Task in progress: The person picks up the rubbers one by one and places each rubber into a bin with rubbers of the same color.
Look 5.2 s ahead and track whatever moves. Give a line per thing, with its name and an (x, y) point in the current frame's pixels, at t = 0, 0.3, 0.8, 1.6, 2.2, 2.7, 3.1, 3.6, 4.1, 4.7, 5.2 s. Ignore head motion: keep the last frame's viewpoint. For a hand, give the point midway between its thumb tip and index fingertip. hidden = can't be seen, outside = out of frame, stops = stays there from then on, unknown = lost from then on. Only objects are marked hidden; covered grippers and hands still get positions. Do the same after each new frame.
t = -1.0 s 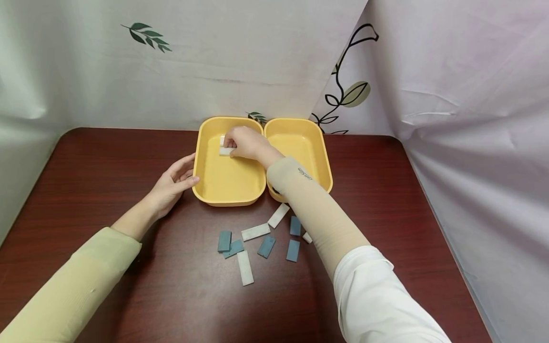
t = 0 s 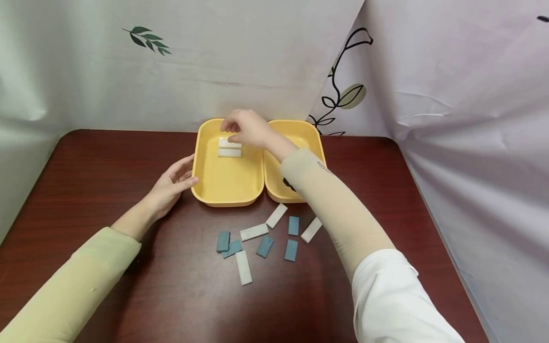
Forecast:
right hand: (220, 134) (228, 135) (252, 150) (287, 188) (303, 215) (308, 224) (307, 228) (308, 229) (308, 231) (311, 235) (312, 235)

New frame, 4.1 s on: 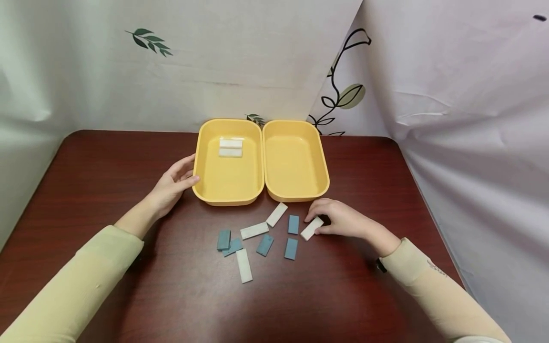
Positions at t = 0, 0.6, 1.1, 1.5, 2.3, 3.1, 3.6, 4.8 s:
white rectangular eraser: (312, 228) (314, 229) (314, 230) (313, 231) (296, 216) (272, 195) (263, 182) (242, 171)
right hand: (308, 229) (310, 234) (312, 234) (312, 233) (294, 218) (271, 195) (259, 183) (237, 168)

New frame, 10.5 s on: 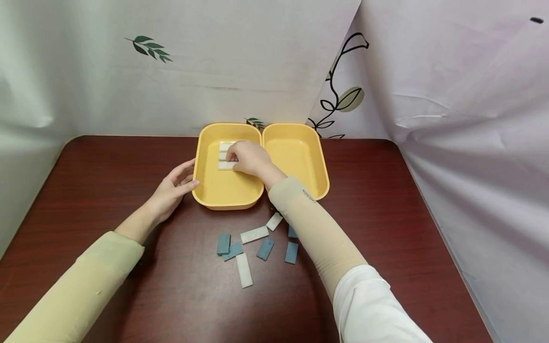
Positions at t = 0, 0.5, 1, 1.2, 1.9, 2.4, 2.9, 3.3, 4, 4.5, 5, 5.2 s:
right hand: (226, 164) (222, 156) (226, 165) (230, 172) (252, 201) (262, 217) (267, 227) (266, 228) (268, 225) (270, 228) (270, 231) (268, 232)

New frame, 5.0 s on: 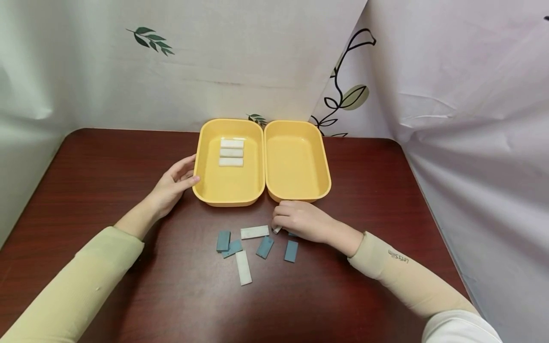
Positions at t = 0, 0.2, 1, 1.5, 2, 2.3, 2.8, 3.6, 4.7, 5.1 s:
white rectangular eraser: (277, 229) (275, 229) (258, 228) (243, 207) (231, 189) (228, 182) (227, 173) stops
right hand: (271, 230) (269, 231) (251, 227) (234, 210) (223, 191) (220, 184) (218, 173) stops

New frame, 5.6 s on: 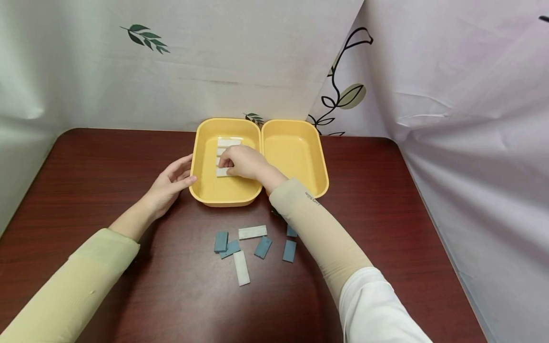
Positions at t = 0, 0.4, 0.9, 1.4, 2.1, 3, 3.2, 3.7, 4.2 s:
right hand: (218, 170) (218, 171) (218, 172) (217, 172) (217, 171) (215, 164) (216, 162) (224, 170) (224, 190)

